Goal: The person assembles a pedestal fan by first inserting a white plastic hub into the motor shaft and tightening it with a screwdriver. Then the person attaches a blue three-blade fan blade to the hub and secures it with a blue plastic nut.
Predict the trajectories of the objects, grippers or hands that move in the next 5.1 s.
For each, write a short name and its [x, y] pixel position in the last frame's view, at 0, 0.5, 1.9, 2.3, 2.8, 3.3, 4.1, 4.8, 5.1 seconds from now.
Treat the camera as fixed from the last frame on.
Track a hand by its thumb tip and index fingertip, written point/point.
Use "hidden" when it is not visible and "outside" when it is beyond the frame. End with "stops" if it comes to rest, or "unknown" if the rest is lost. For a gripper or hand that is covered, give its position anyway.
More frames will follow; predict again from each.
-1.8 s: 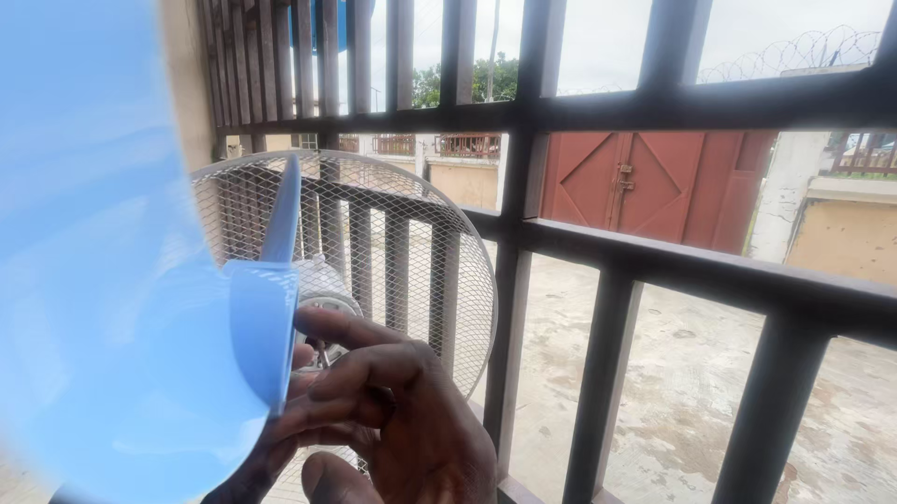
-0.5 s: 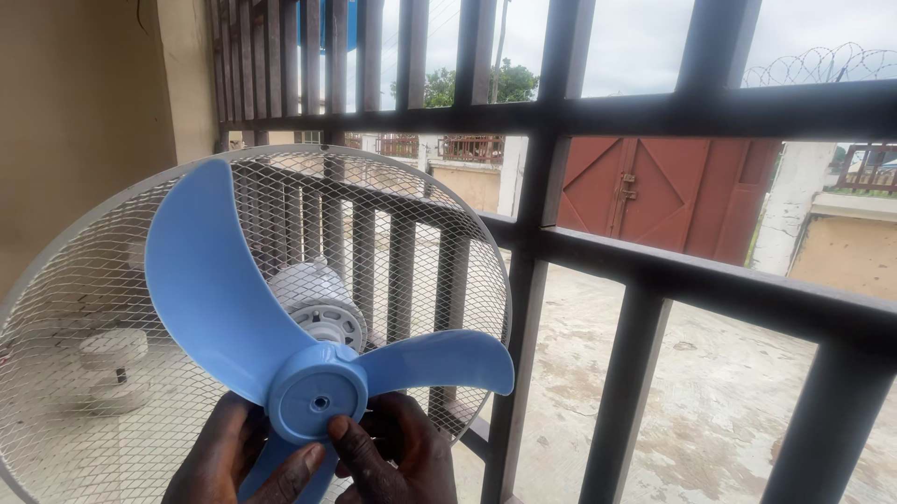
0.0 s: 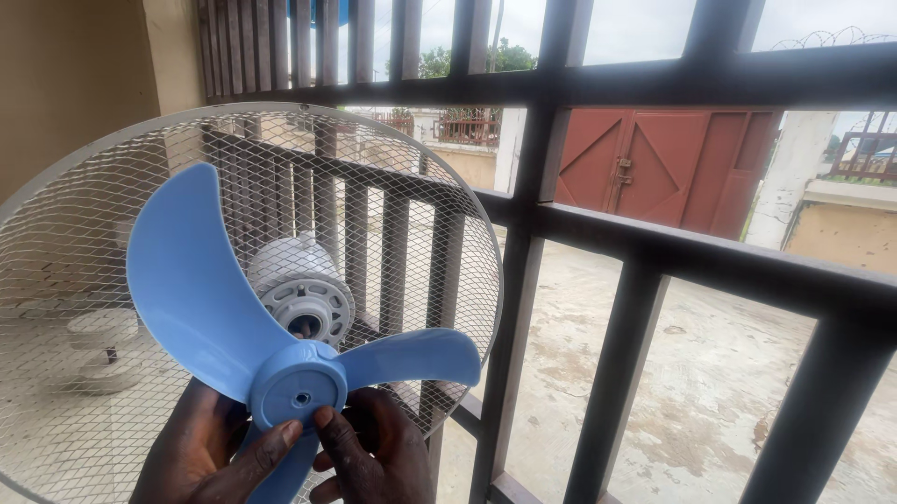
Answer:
left hand: [283, 421]/[258, 350] [286, 426]/[262, 353] [287, 411]/[267, 350] [286, 414]/[261, 363] [279, 413]/[257, 364] [285, 418]/[265, 382] [281, 411]/[261, 344] [290, 432]/[282, 369] [286, 439]/[314, 410]
right hand: [321, 402]/[340, 394] [329, 387]/[339, 372] [327, 404]/[341, 375] [327, 399]/[339, 381] [321, 399]/[328, 384] [325, 405]/[331, 393] [321, 402]/[333, 378] [340, 404]/[344, 365] [337, 400]/[346, 363]

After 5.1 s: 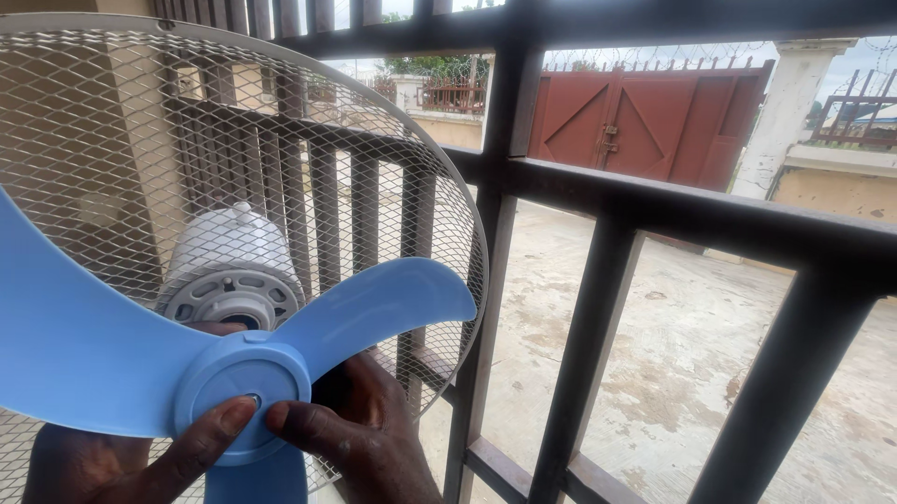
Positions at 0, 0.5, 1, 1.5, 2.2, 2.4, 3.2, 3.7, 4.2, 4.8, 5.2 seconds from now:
blue three-blade fan propeller: [245, 396] [248, 397] [256, 398] [258, 391] [271, 384] [261, 392] [245, 391] [248, 385] [255, 386] [251, 389] [248, 384]
left hand: [232, 438]/[259, 405] [228, 417]/[215, 344] [226, 415]/[213, 351] [234, 407]/[216, 339] [250, 441]/[229, 356] [241, 415]/[210, 348] [237, 411]/[208, 359] [197, 387]/[199, 342] [195, 371]/[204, 353] [174, 381]/[163, 313] [171, 367]/[162, 316]
right hand: [277, 397]/[301, 350] [282, 407]/[294, 364] [289, 405]/[294, 363] [290, 394]/[299, 355] [302, 393]/[313, 344] [292, 395]/[308, 345] [272, 400]/[306, 342] [274, 394]/[304, 353] [276, 393]/[309, 345] [273, 393]/[317, 340] [271, 399]/[308, 348]

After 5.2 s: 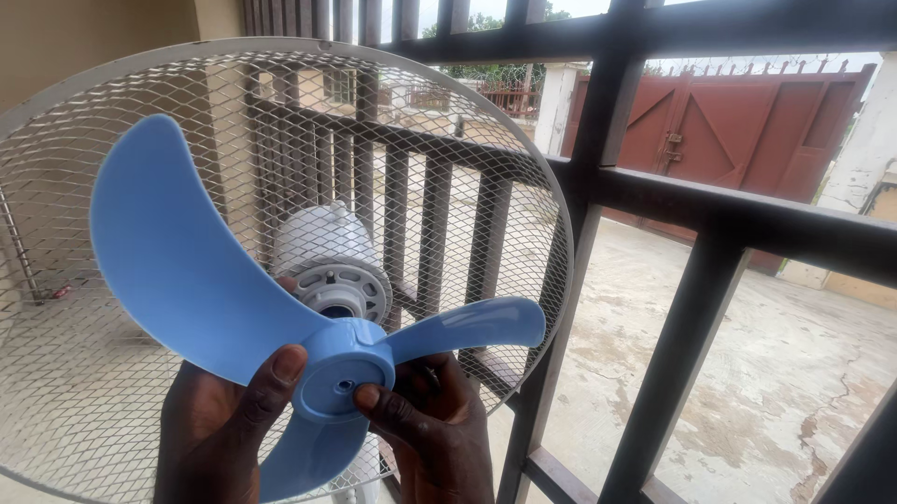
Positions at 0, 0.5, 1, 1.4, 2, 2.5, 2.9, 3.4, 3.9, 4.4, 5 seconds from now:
blue three-blade fan propeller: [343, 372] [354, 360] [354, 357] [344, 354] [336, 343] [337, 333] [347, 339] [352, 333] [353, 338] [382, 328] [382, 328]
left hand: [285, 349]/[271, 303] [303, 344]/[292, 296] [343, 396]/[312, 384] [358, 392]/[333, 369] [353, 387]/[325, 372] [354, 379]/[329, 368] [361, 382]/[336, 376] [360, 382]/[341, 376] [364, 384]/[342, 382] [353, 425]/[339, 412] outside
right hand: [366, 388]/[394, 344] [376, 372]/[401, 337] [375, 367]/[399, 334] [378, 387]/[389, 339] [377, 379]/[383, 353] [376, 385]/[384, 377] [377, 387]/[395, 363] [372, 384]/[388, 354] [367, 389]/[390, 343] [412, 416]/[399, 401] outside

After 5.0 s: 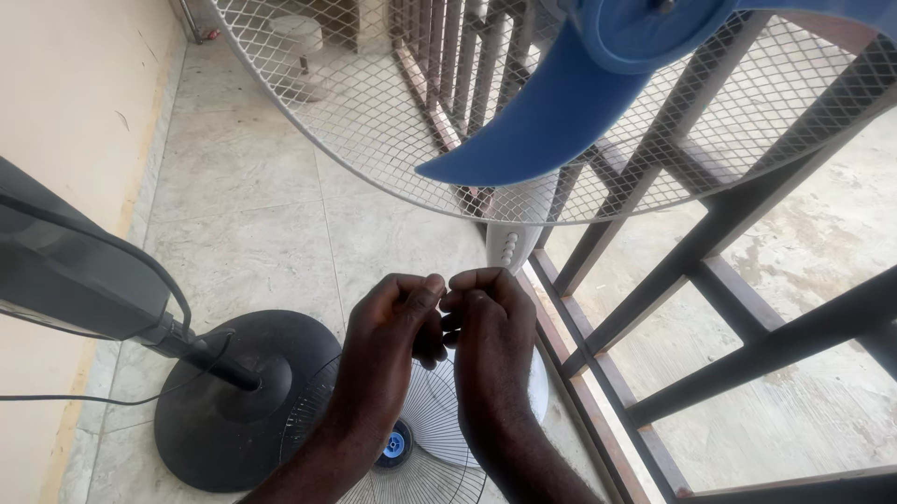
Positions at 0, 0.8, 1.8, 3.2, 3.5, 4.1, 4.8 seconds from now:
blue three-blade fan propeller: [645, 20] [645, 20] [645, 20] [645, 20] [645, 20] [645, 20] outside
blue plastic nut: [394, 445] [394, 445] [390, 420] [608, 233] hidden hidden hidden
left hand: [431, 280]/[442, 301] [405, 363]/[397, 383] [390, 405]/[385, 423] [495, 200]/[515, 230] [614, 88]/[620, 112] [698, 17]/outside [706, 42]/outside
right hand: [469, 296]/[452, 288] [400, 367]/[409, 375] [390, 404]/[390, 417] [515, 251]/[518, 237] [629, 141]/[654, 98] outside outside

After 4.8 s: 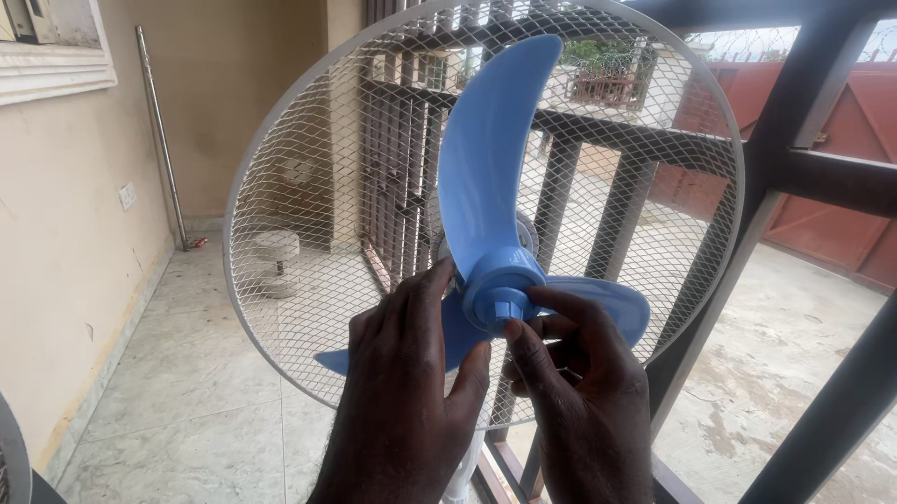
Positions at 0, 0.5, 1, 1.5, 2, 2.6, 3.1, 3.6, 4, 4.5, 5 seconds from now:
blue plastic nut: [503, 307] [515, 310] [490, 316] [491, 320] [503, 324] [525, 328] [523, 326] [525, 323] [518, 326] [524, 325] [526, 319]
left hand: [485, 351]/[441, 265] [502, 353]/[460, 276] [493, 344]/[467, 289] [483, 330]/[477, 296] [484, 336]/[475, 305] [475, 338]/[465, 310] [478, 333]/[468, 308] [477, 339]/[469, 309] [483, 334]/[476, 307] stops
right hand: [513, 330]/[527, 301] [522, 318]/[537, 297] [502, 333]/[516, 306] [500, 339]/[518, 311] [488, 348]/[517, 306] [501, 354]/[529, 318] [498, 355]/[524, 318] [500, 348]/[534, 318] [495, 351]/[528, 318] [504, 341]/[533, 314] [502, 344]/[528, 306]

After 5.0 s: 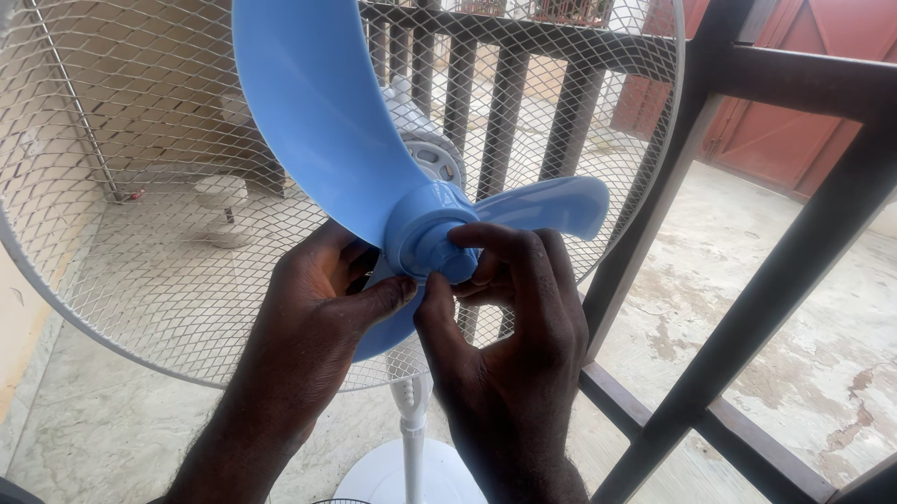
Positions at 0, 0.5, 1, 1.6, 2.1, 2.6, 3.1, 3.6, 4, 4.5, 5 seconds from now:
blue plastic nut: [447, 255] [445, 259] [444, 254] [434, 251] [444, 250] [442, 251] [435, 252] [433, 253] [438, 248] [433, 258] [424, 258]
left hand: [410, 277]/[407, 243] [419, 274]/[412, 246] [421, 274]/[416, 245] [406, 273]/[403, 253] [408, 243]/[415, 243] [394, 236]/[411, 253] [404, 238]/[415, 236] [390, 234]/[408, 244] [395, 236]/[410, 242] [396, 244]/[406, 244] [362, 224]/[404, 239]
right hand: [429, 285]/[455, 239] [419, 285]/[441, 246] [413, 263]/[457, 240] [420, 267]/[459, 269] [433, 253]/[461, 288] [420, 262]/[461, 266] [411, 294]/[455, 244] [411, 291]/[441, 246] [406, 283]/[462, 250] [421, 301]/[456, 233] [423, 327]/[431, 237]

